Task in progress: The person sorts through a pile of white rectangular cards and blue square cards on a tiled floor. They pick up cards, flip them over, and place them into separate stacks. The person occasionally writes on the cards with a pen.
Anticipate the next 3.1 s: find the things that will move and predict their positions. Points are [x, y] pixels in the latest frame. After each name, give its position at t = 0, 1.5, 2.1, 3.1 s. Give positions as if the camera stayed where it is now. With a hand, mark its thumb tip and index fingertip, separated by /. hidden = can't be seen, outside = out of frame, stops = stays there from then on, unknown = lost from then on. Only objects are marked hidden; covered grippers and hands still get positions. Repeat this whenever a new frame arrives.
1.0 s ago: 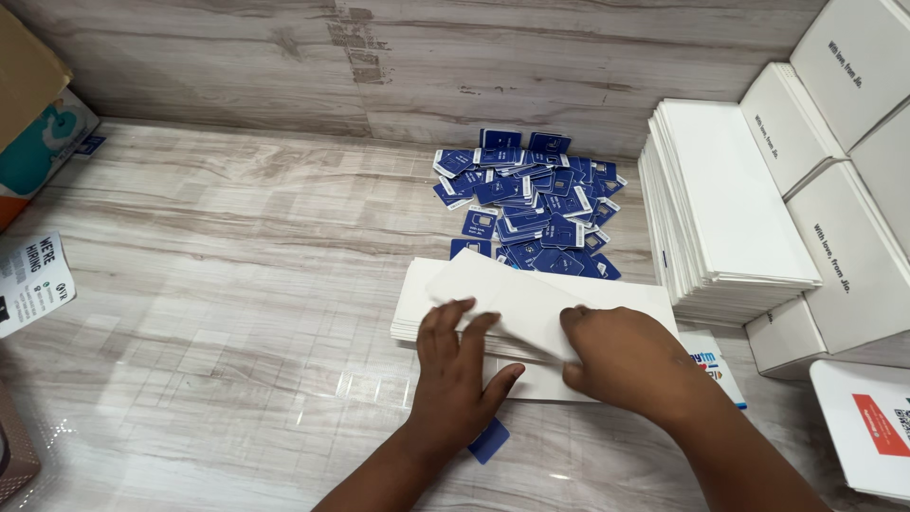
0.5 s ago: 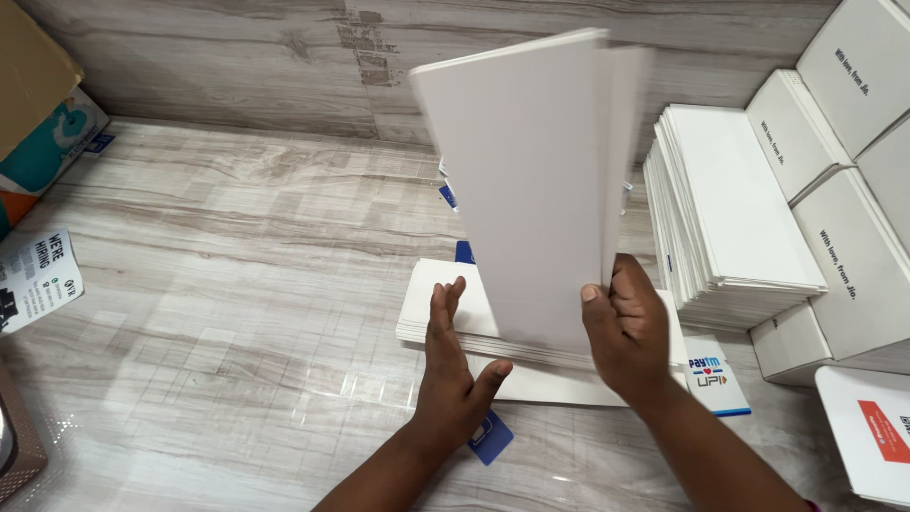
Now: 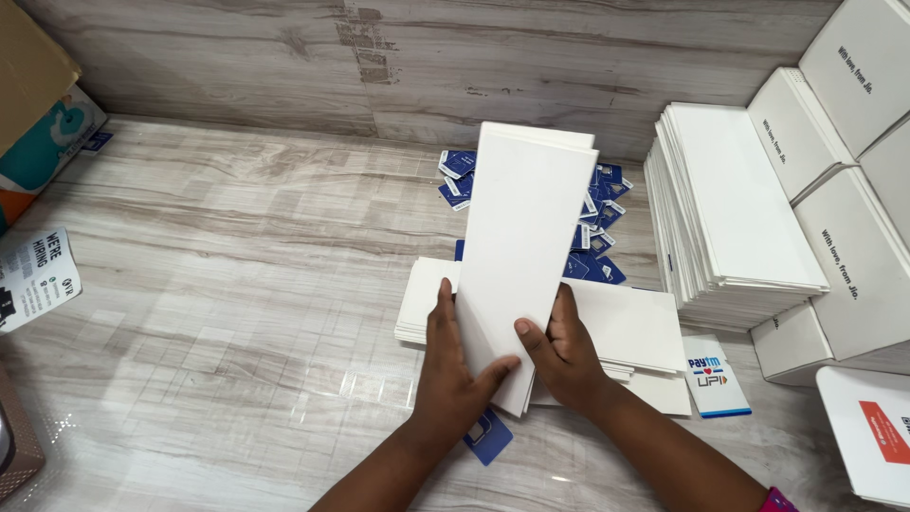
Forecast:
bunch of long white cards: [520, 256] [517, 301] [428, 311] [747, 182]
left hand: [516, 362]/[441, 283] [527, 403]/[441, 309] [507, 415]/[428, 296] [529, 383]/[514, 325]
right hand: [520, 323]/[524, 289] [526, 359]/[554, 308] [484, 421]/[462, 331] [734, 247]/[727, 221]

